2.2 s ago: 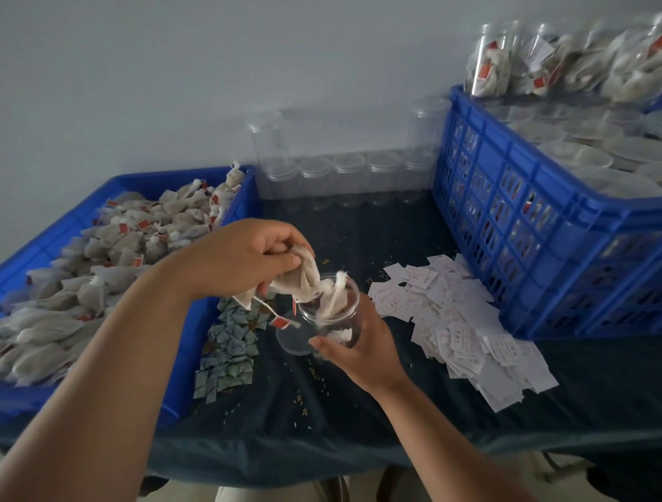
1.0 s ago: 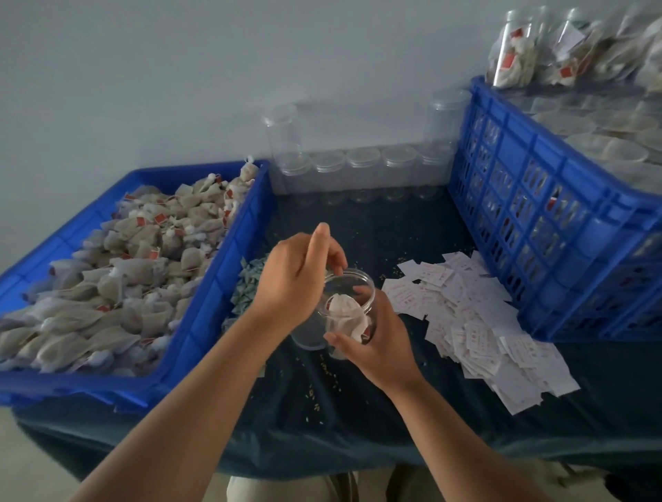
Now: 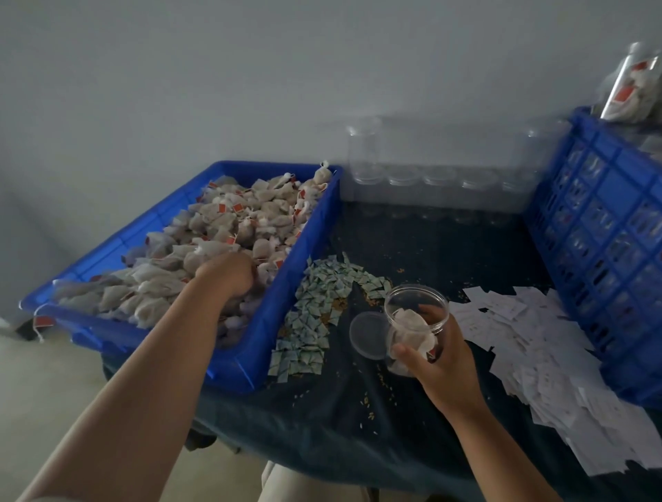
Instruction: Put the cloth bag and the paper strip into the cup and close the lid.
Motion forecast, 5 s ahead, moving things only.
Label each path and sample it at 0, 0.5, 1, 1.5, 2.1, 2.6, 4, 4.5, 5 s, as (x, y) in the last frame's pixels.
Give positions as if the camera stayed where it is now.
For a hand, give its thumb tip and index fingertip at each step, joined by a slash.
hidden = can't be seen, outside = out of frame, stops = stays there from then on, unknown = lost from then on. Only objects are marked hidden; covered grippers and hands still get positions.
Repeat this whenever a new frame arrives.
clear plastic cup: (416, 327) (416, 328) (413, 328) (412, 329) (414, 327) (413, 332) (441, 325) (471, 355) (475, 357)
white cloth bag with red tag: hidden (247, 256) (397, 255) (413, 317) (415, 317) (417, 320) hidden hidden hidden
white cloth bag with red tag: hidden hidden hidden hidden (265, 250) (399, 290) (444, 331) (473, 364) (479, 360)
small green packet: hidden hidden hidden hidden hidden hidden (378, 267) (461, 345) (466, 342)
left hand: (244, 280)/(247, 277) (258, 264)/(259, 263) (401, 255)/(411, 248) (343, 237)/(354, 240) (270, 256)/(254, 270) (424, 271)/(418, 264) (375, 265)/(379, 266) (477, 286)/(465, 300) (451, 322)/(459, 322)
right hand: (396, 346)/(414, 310) (398, 343)/(415, 310) (395, 344)/(416, 310) (396, 345)/(414, 307) (393, 343)/(415, 304) (394, 344)/(414, 304) (414, 352)/(447, 305) (439, 378)/(479, 329) (452, 361)/(478, 327)

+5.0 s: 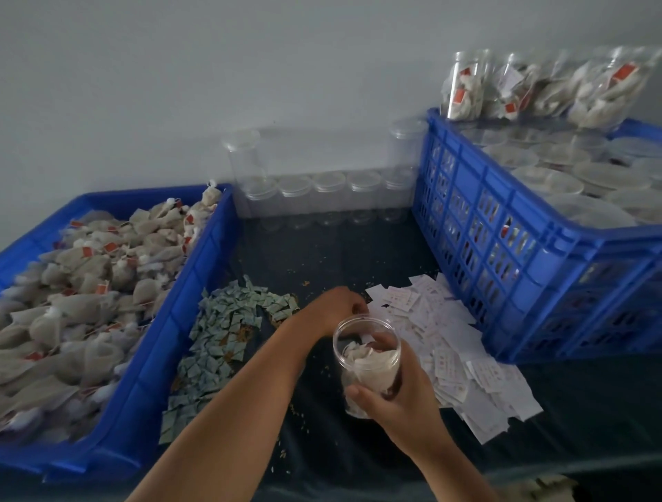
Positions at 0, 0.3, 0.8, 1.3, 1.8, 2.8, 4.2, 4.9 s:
clear plastic cup: (368, 364) (367, 364) (360, 370) (361, 368) (363, 371) (358, 381) stops
clear round lid: (283, 363) (283, 363) (283, 363) (283, 363) (283, 363) (343, 349) (350, 374) (354, 361)
white paper strip: hidden (357, 287) (348, 295) (339, 272) (346, 333) hidden (343, 366) hidden
left hand: (358, 325)/(365, 324) (352, 297)/(348, 297) (340, 299)/(339, 316) (336, 279)/(333, 277) (364, 350)/(344, 331) (374, 362)/(362, 308) (350, 415)/(394, 353) (390, 390)/(346, 331)
right hand: (346, 376)/(369, 332) (346, 385)/(370, 335) (341, 389)/(364, 337) (340, 388)/(365, 338) (342, 390)/(364, 342) (330, 399)/(352, 344) (326, 415)/(349, 353) (327, 412)/(345, 354)

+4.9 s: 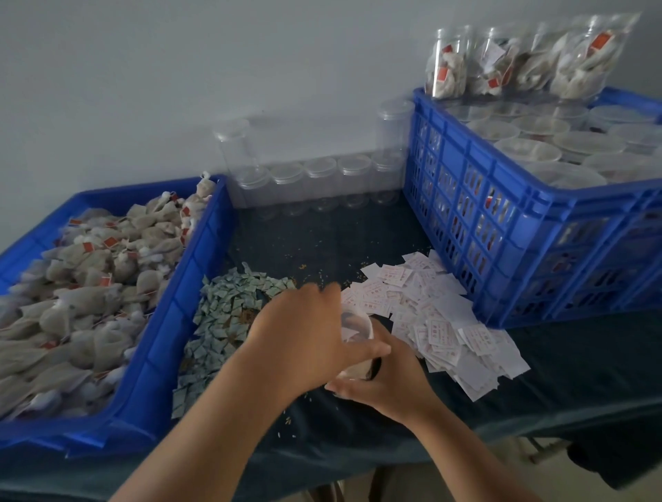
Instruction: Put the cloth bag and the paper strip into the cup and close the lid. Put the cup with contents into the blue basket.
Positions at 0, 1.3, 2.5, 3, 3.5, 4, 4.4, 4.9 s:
clear plastic cup: (355, 354) (354, 354) (649, 49) (525, 73) (517, 72) (526, 71) stops
clear round lid: (350, 330) (354, 327) outside (538, 30) (527, 27) (538, 37) stops
left hand: (384, 352)/(341, 304) (383, 345)/(362, 291) (532, 161)/(545, 170) (545, 151)/(551, 159) (545, 154)/(549, 157) (513, 140)/(511, 125) (305, 278)/(294, 301) (283, 276)/(279, 301)
right hand: (327, 379)/(342, 326) (336, 373)/(347, 330) outside (506, 44)/(565, 35) (505, 42)/(554, 15) (492, 120)/(495, 105) (365, 271)/(364, 278) (263, 211)/(274, 208)

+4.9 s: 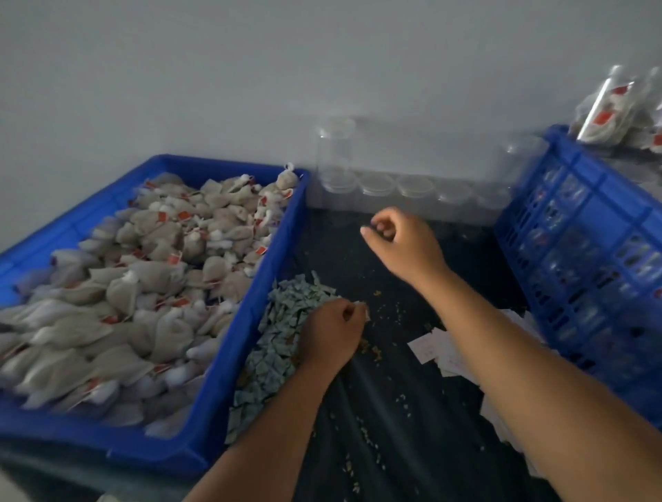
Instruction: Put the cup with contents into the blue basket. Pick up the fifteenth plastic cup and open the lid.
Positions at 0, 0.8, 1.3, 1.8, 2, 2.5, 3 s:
clear plastic cup: (336, 148) (336, 146) (406, 296) (418, 347) (417, 360) (406, 360) (390, 360)
clear round lid: (336, 126) (337, 119) (432, 279) (457, 348) (443, 364) (443, 371) (431, 367)
left hand: (360, 302)/(350, 329) (358, 303)/(350, 331) (343, 291)/(352, 317) (428, 384)/(400, 307) (414, 382)/(399, 322) (420, 401)/(414, 342) (408, 402)/(398, 335)
right hand: (362, 228)/(372, 226) (331, 131)/(349, 116) (414, 308)/(448, 285) (470, 355)/(467, 353) (448, 358)/(436, 357) (419, 387)/(437, 348) (423, 397)/(399, 343)

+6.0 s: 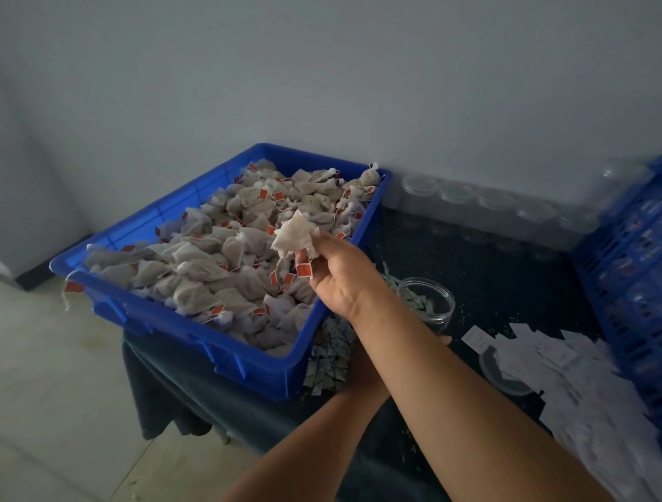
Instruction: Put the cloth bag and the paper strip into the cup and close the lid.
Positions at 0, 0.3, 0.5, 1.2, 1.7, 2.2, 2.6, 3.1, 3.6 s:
bunch of white cloth bags: (296, 236) (377, 219) (443, 241) (446, 276) (416, 329) (413, 331) (419, 332) stops
right hand: (301, 237)/(296, 233) (381, 211)/(376, 193) (450, 235)/(443, 215) (454, 261)/(459, 245) (457, 257)/(452, 270) (448, 274)/(452, 271) (435, 277)/(435, 271) (284, 313)/(272, 305) (350, 241)/(343, 223)

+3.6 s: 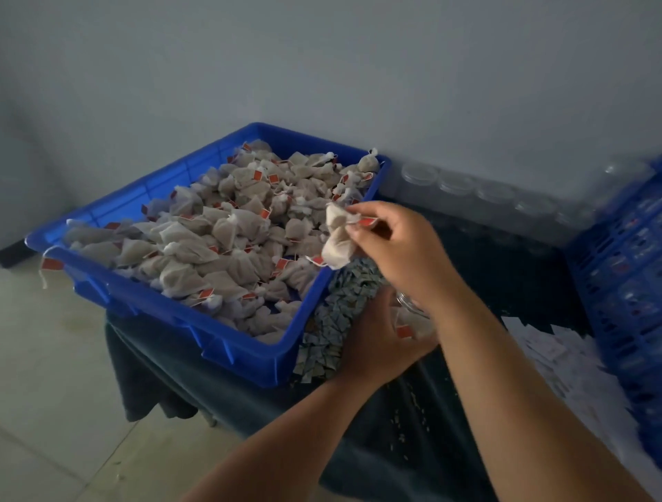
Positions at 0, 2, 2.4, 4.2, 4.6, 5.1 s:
clear plastic cup: (413, 316) hidden (401, 321) (419, 315) (425, 312) (426, 311)
white cloth bag with red tag: hidden (254, 286) (312, 227) (416, 326) (420, 322) (422, 322)
right hand: (348, 226)/(342, 208) (260, 252)/(267, 255) (328, 200)/(320, 188) (410, 257)/(409, 246) (513, 289)/(510, 293) (527, 351)/(533, 339)

